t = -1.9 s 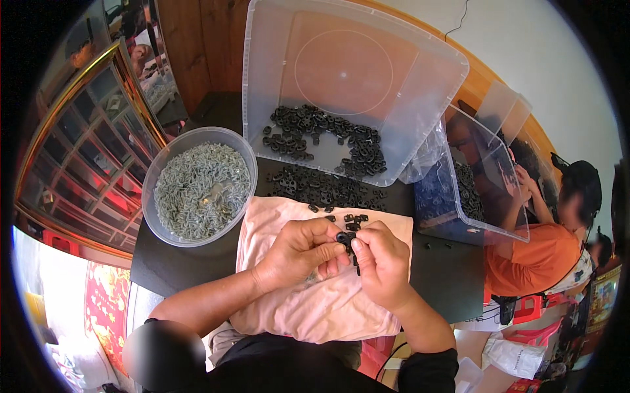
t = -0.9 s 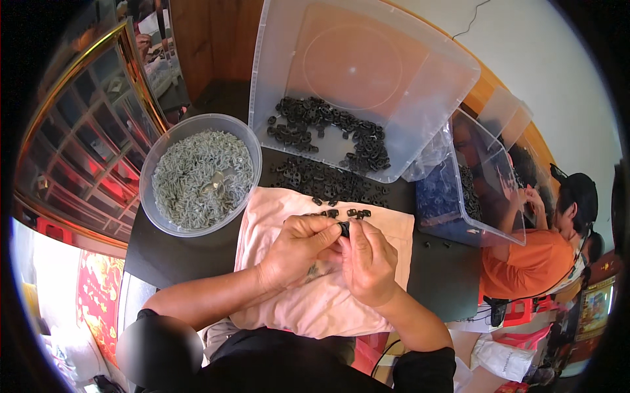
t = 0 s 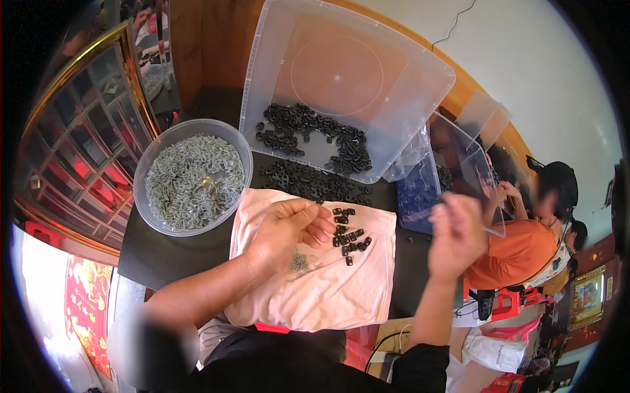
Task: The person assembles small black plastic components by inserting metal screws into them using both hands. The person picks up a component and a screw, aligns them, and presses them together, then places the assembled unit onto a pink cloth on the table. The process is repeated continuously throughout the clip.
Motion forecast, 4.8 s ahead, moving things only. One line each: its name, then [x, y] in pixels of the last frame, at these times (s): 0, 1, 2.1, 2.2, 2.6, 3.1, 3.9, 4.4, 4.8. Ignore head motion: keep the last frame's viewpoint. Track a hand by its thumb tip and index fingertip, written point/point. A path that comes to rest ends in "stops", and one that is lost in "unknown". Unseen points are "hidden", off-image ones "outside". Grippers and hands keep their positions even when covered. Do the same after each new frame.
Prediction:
small black plastic insert: hidden [339, 229] [343, 228] [344, 229] [340, 229] [339, 233] [336, 233] [381, 203] [376, 204]
small metal spring: hidden hidden hidden hidden [333, 233] [334, 235] [331, 235] [378, 203] hidden
left hand: [315, 204]/[327, 217] [305, 194]/[311, 202] [317, 243]/[314, 240] [322, 235]/[321, 236] [328, 235]/[333, 233] [331, 238]/[333, 238] [328, 241]/[329, 236] [319, 235]/[325, 229] [316, 225]/[322, 220]
right hand: [439, 206]/[444, 196] [346, 230]/[351, 227] [347, 233]/[348, 230] [348, 234]/[349, 230] [344, 236]/[346, 235] [342, 238]/[345, 239] [338, 237]/[342, 241] [388, 202]/[385, 205] [384, 202]/[380, 207]

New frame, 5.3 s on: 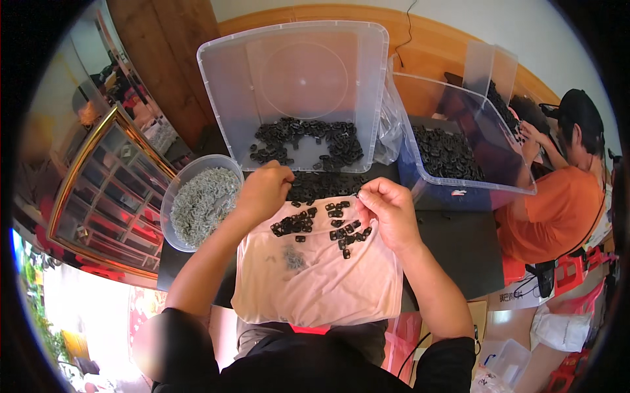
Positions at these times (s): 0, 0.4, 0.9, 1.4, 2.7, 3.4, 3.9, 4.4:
small black plastic insert: [356, 194] [355, 194] [351, 197] [343, 213] [336, 220] [330, 228] stops
black oval plastic shell: hidden hidden [312, 210] [318, 226] [322, 230] [327, 237] stops
left hand: [287, 185]/[288, 178] [294, 187]/[294, 176] [309, 210]/[314, 209] [311, 222]/[319, 216] [319, 233]/[332, 229] [322, 241]/[335, 236] [322, 237]/[333, 245] [323, 236]/[333, 249]
right hand: [363, 191]/[360, 197] [361, 192]/[360, 199] [357, 197]/[356, 202] [348, 212]/[348, 215] [342, 221]/[343, 224] [337, 231]/[342, 230] stops

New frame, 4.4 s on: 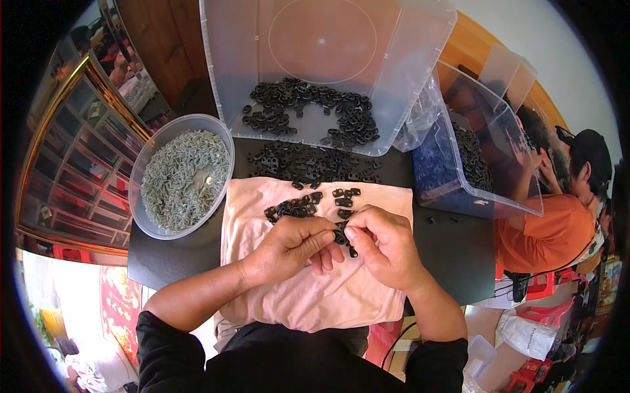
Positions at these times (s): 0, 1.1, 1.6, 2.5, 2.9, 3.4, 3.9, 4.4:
left hand: [332, 232]/[340, 246] [324, 226]/[333, 236] [326, 228]/[336, 237] [277, 163]/[286, 163] [283, 169]/[287, 169] [294, 141]/[293, 140] [268, 157]/[268, 151] [285, 164]/[285, 157]
right hand: [351, 230]/[355, 231] [333, 237]/[336, 210] [335, 239]/[337, 211] [347, 216]/[354, 209] [355, 204]/[360, 204] [358, 189]/[358, 191] stops

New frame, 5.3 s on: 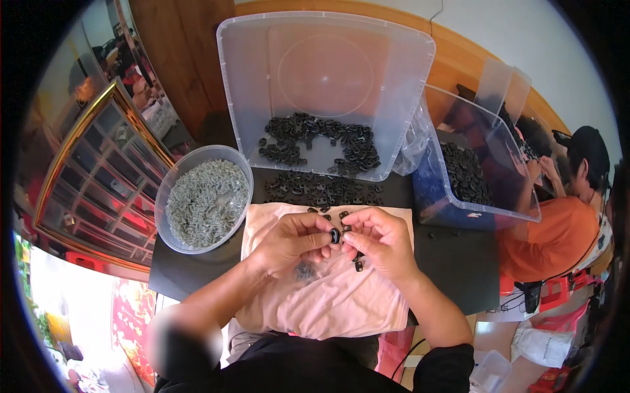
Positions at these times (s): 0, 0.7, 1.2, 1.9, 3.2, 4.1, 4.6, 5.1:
small black plastic insert: [346, 230] [347, 224] [348, 224] [348, 226] [340, 236] [360, 219] [353, 229] [345, 239]
black oval plastic shell: [335, 236] [349, 268] [349, 268] [349, 268] [349, 268] [342, 249] stops
left hand: [330, 236]/[334, 234] [310, 250]/[308, 249] [326, 272]/[325, 269] [326, 263]/[324, 258] [335, 245]/[335, 242] [339, 249]/[340, 243] stops
right hand: [348, 235]/[345, 225] [350, 228]/[349, 223] [348, 230]/[348, 224] [349, 231]/[347, 225] [349, 238]/[340, 229] [366, 225]/[358, 214] [361, 234]/[351, 223] [358, 239]/[346, 228]

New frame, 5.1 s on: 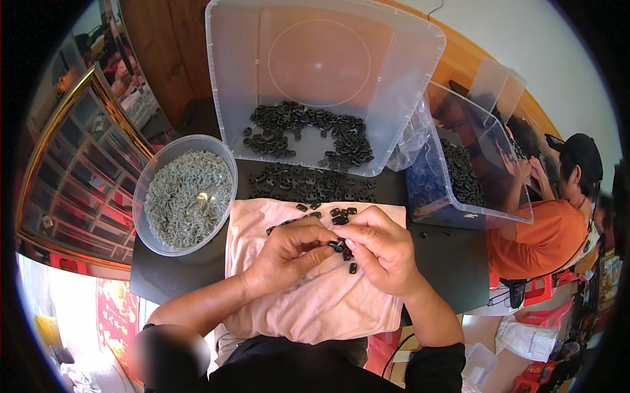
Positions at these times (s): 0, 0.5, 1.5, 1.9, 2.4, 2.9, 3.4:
small black plastic insert: [341, 241] [339, 239] [333, 240] [326, 237] [330, 232] [334, 227] [330, 234]
black oval plastic shell: [336, 246] [335, 245] [329, 241] [324, 239] [327, 235] [330, 231] [327, 237]
left hand: [329, 251]/[338, 243] [331, 251]/[336, 245] [324, 236]/[332, 238] [321, 235]/[329, 234] [320, 236]/[327, 235] [324, 228]/[329, 229] [323, 233]/[329, 238]
right hand: [354, 241]/[342, 229] [354, 242]/[340, 229] [332, 250]/[326, 221] [329, 246]/[322, 219] [331, 246]/[321, 222] [330, 241]/[334, 212] [330, 243]/[330, 220]

